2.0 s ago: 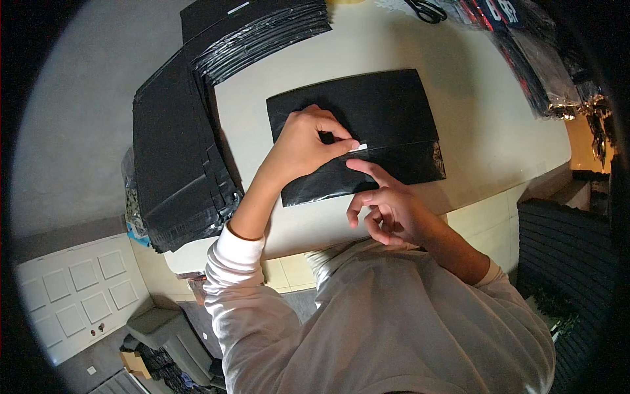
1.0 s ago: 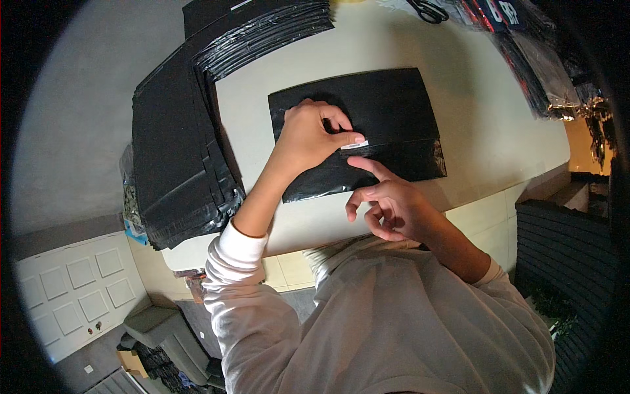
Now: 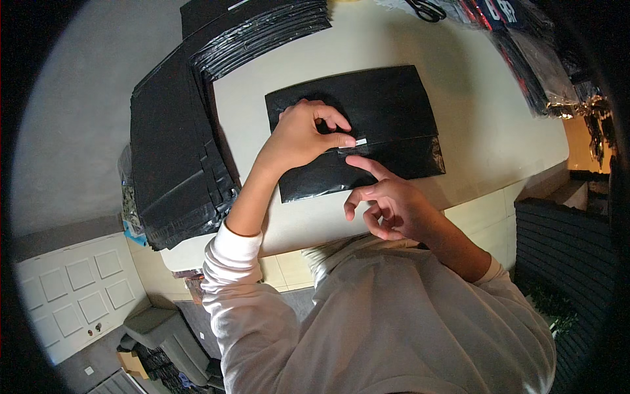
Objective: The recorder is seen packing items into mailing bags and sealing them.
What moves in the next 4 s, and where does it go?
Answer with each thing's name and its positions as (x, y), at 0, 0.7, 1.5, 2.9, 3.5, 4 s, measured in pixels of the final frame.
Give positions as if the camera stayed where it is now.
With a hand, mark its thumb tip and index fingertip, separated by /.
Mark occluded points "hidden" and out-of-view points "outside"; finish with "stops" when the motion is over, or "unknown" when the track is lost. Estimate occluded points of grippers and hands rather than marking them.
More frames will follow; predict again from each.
left hand: (354, 144)/(344, 129) (348, 139)/(344, 128) (342, 156)/(345, 130) (303, 95)/(295, 75) (285, 95)/(279, 84) (283, 88)/(278, 81)
right hand: (366, 193)/(349, 164) (376, 199)/(369, 166) (355, 200)/(355, 154) (362, 170)/(359, 118) (350, 177)/(352, 128) (399, 66)/(401, 61)

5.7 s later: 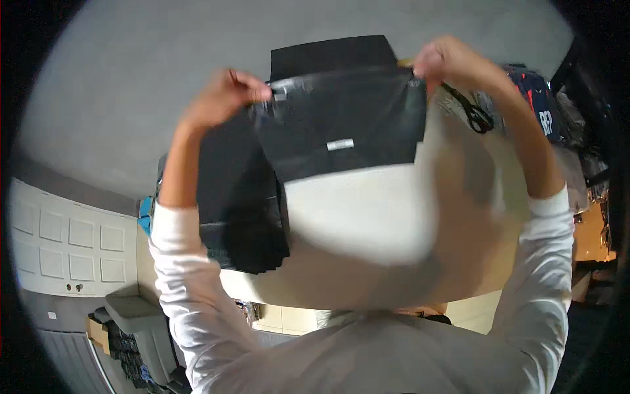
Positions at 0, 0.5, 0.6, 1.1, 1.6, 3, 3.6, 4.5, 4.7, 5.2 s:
folded black mailer with white label: (343, 120) (333, 72) (331, 70) (330, 70) (334, 69) stops
grey BUCOR shirt in clear plastic: (573, 177) (573, 177) (573, 177) (573, 177) (573, 177) (564, 176) (562, 167) (378, 226) stops
left hand: (273, 93)/(267, 97) (285, 49)/(276, 52) (282, 47)/(273, 52) (269, 50)/(266, 60) (274, 51)/(272, 61) (370, 250)/(361, 247) (368, 251)/(366, 246) (364, 224)/(355, 181) (369, 236)/(351, 184) (366, 252)/(353, 190)
right hand: (417, 79)/(419, 80) (382, 36)/(384, 41) (378, 36)/(382, 42) (374, 31)/(381, 40) (383, 40)/(393, 50) (551, 201)/(561, 192) (576, 185)/(580, 181) (393, 215)/(386, 183) (373, 221)/(357, 182) (366, 204)/(360, 161)

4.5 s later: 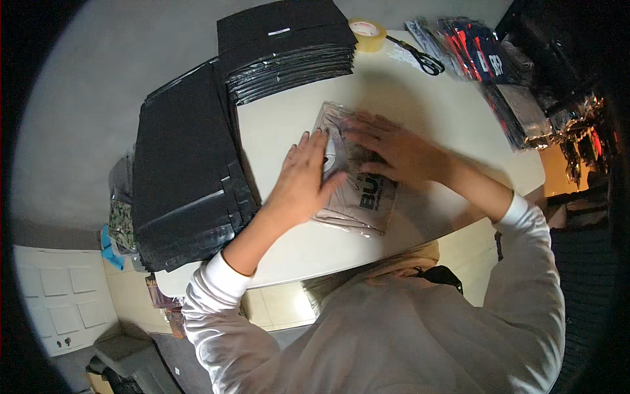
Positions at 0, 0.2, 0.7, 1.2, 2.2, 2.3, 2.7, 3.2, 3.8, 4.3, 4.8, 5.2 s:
grey BUCOR shirt in clear plastic: (356, 169) (356, 169) (355, 168) (378, 176) (474, 129) (476, 125) (471, 122) stops
left hand: (338, 175)/(320, 131) (346, 187)/(316, 137) (347, 206)/(320, 142) (298, 161)/(293, 166) (308, 159)/(286, 173) (275, 150)/(264, 158) (218, 203)/(191, 180) (216, 195)/(197, 179) (205, 152)/(198, 148) (132, 201)/(138, 200) (179, 317)/(187, 313) (182, 309)/(161, 300)
right hand: (366, 161)/(353, 129) (346, 173)/(322, 134) (335, 155)/(321, 113) (362, 129)/(351, 114) (455, 113)/(462, 91) (456, 116)/(464, 95) (453, 121)/(459, 98) (456, 122)/(464, 101) unknown

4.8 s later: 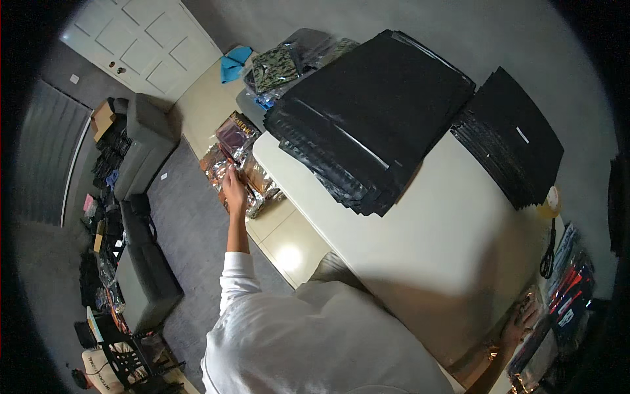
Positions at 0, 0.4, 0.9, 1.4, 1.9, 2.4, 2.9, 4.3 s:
large black plastic mailing bag: (372, 110) (372, 110) (382, 102) (387, 102) (383, 130) (451, 171) (462, 252) (463, 251)
left hand: (232, 166)/(239, 170) (243, 167)/(239, 145) (307, 103)/(291, 99) (293, 89)/(288, 90) (359, 124)/(385, 101) (472, 278)/(496, 251) (398, 206)/(415, 198) (479, 168)/(474, 152)

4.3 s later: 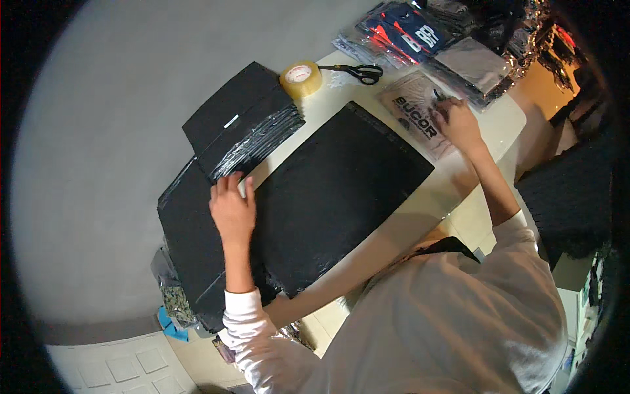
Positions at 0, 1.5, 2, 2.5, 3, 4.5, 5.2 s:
grey BUCOR shirt in clear plastic: (420, 112) (398, 95) (386, 87) (395, 112) (398, 126) (382, 136) (393, 129)
left hand: (251, 179)/(240, 179) (351, 188)/(327, 160) unknown
right hand: (430, 116)/(437, 110) (416, 81)/(408, 60) (401, 73)/(395, 56) (406, 94)/(400, 76) (407, 109)/(398, 96) (385, 114)/(379, 109) (399, 108)/(392, 103)

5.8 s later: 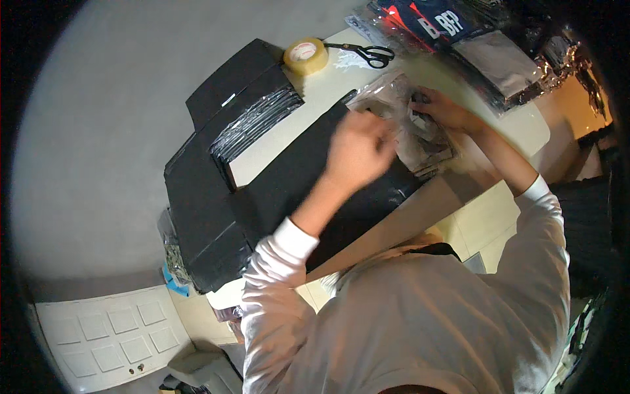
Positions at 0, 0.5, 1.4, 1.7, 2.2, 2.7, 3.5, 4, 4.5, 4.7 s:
grey BUCOR shirt in clear plastic: (404, 125) (398, 131) (369, 126) hidden hidden hidden hidden hidden hidden hidden
large black plastic mailing bag: (325, 182) (330, 182) (329, 183) (330, 175) (327, 177) (296, 184) (226, 104) (225, 111) (214, 120) (210, 133)
left hand: (390, 141)/(387, 131) (341, 101)/(333, 103) (333, 97)/(330, 97) (332, 94)/(328, 95) (331, 107)/(330, 102) (262, 103)/(258, 99) (102, 122)/(96, 114) (79, 127)/(77, 120) (55, 160)/(54, 142) (43, 106)/(54, 95)
right hand: (408, 103)/(404, 92) (408, 95)/(405, 87) (356, 127)/(360, 95) (336, 145)/(346, 105) (394, 164)/(403, 125) (369, 137)/(374, 129) outside outside outside outside

